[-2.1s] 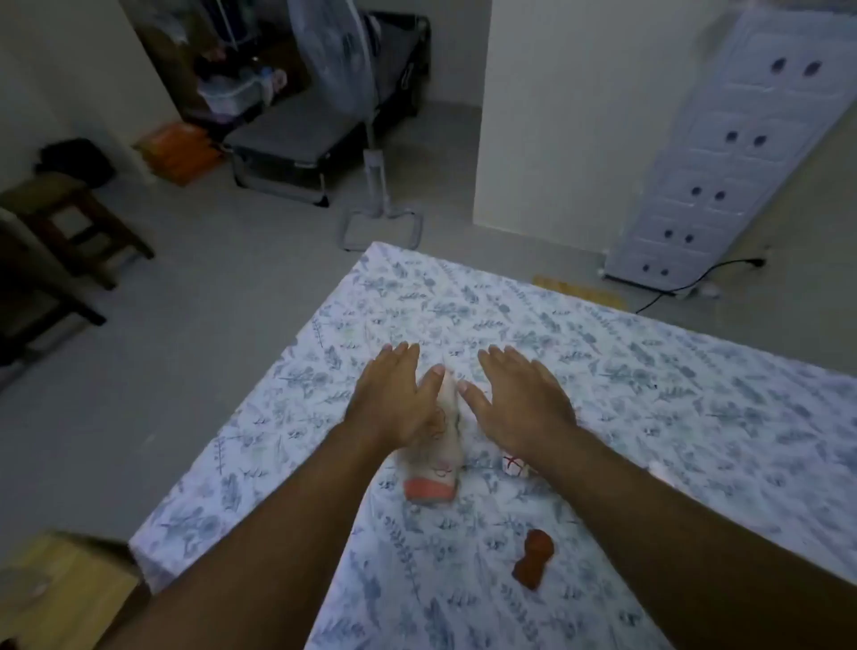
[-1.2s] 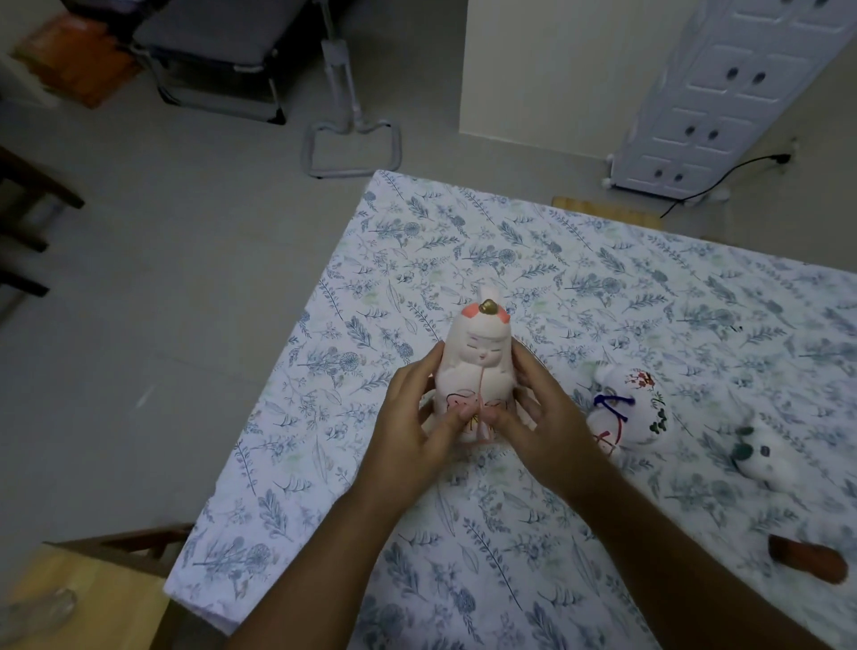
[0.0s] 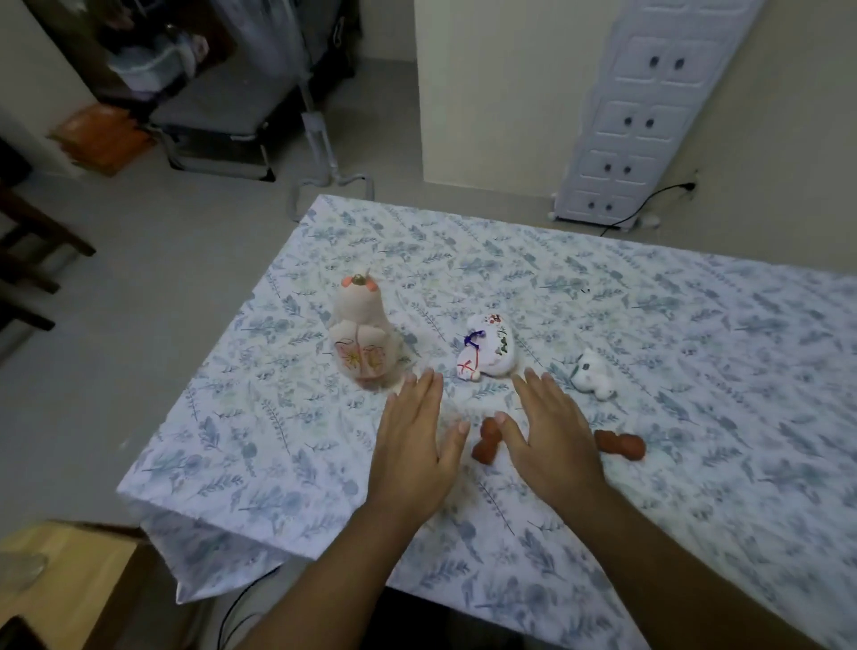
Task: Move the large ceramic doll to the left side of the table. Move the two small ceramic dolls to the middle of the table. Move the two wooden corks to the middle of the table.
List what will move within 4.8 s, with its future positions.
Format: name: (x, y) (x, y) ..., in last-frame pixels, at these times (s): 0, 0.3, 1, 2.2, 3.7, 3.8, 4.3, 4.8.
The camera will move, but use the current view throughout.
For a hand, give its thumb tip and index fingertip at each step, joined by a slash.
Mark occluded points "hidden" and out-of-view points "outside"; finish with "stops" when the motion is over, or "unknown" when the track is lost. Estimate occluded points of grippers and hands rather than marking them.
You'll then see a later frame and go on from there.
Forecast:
white ceramic figurine with purple ribbon: (486, 347) (486, 347) (516, 336) stops
tiny white ceramic figurine: (593, 375) (593, 375) (571, 368) (566, 357) stops
brown wooden cork: (487, 441) (487, 441) (487, 441) (492, 428) (512, 415) stops
brown wooden cork: (620, 444) (620, 444) (620, 444) hidden (556, 430) stops
left hand: (464, 417)/(439, 371) (496, 395)/(470, 366) (531, 353)/(505, 313) (518, 423)/(492, 403) (532, 433)/(518, 413) (532, 432)/(518, 414) (524, 431)/(504, 404) (403, 412)/(371, 373)
right hand: (505, 410)/(522, 372) (574, 399)/(594, 371) (550, 372)/(573, 341) (592, 420)/(625, 398) (546, 446)/(546, 421) (546, 445)/(546, 420) (543, 441)/(561, 401) (437, 414)/(450, 367)

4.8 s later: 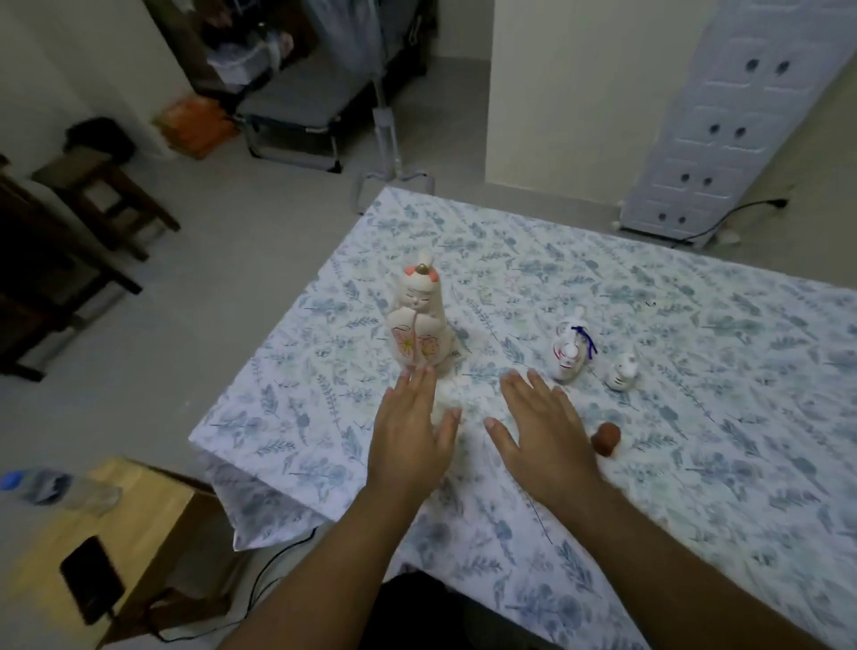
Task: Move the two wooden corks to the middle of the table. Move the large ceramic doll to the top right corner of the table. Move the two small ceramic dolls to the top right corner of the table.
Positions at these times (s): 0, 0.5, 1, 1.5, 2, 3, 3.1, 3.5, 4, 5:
large cream ceramic doll: (420, 322) (421, 313) (592, 263) outside outside outside stops
white ceramic figurine with purple ribbon: (570, 347) (570, 347) (570, 347) (570, 347) (570, 347) (570, 347) (570, 347) (579, 344) (590, 340) outside
tiny white ceramic figurine: (621, 373) (621, 373) (621, 373) (621, 373) (621, 373) (621, 373) (621, 373) (621, 373) (637, 374) outside
left hand: (451, 401)/(423, 360) (412, 316)/(404, 281) (589, 271)/(583, 221) outside outside outside (849, 347)/(827, 323) (622, 341)/(600, 302) (597, 352)/(595, 308) outside
right hand: (484, 408)/(501, 364) (416, 346)/(432, 290) (590, 300)/(650, 233) outside outside outside outside (640, 381)/(667, 341) (630, 389)/(651, 356) outside

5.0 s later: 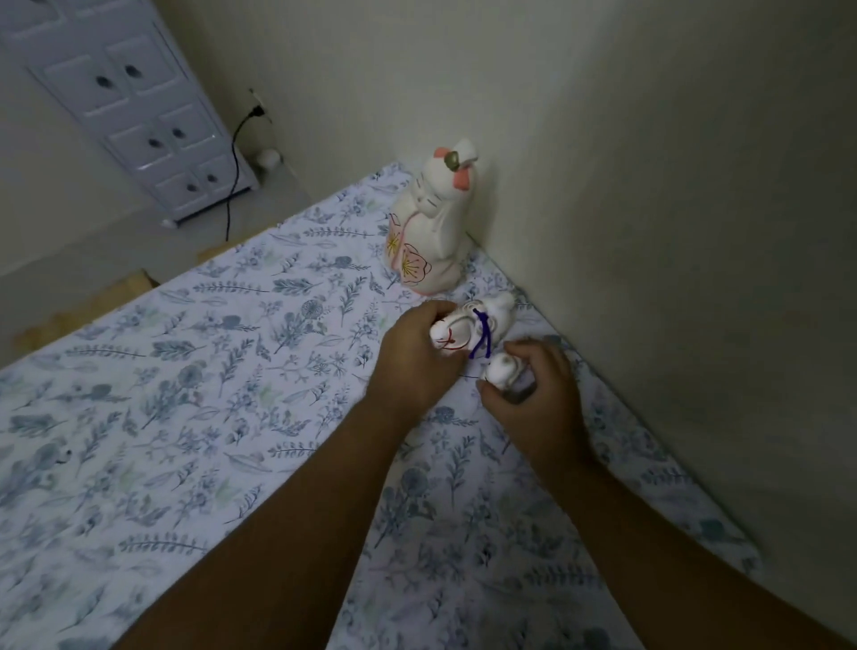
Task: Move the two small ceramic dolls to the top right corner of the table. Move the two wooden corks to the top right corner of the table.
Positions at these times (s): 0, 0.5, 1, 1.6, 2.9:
tiny white ceramic figurine: (503, 371) (508, 396) (501, 402) (508, 395) (508, 395)
brown wooden cork: outside outside outside outside (575, 459)
brown wooden cork: outside outside outside outside (616, 496)
left hand: (459, 350)/(457, 317) (463, 355)/(457, 320) (425, 392)/(393, 346) outside (582, 471)/(590, 444)
right hand: (482, 387)/(505, 355) (483, 410)/(510, 379) (469, 432)/(503, 381) outside (601, 493)/(608, 475)

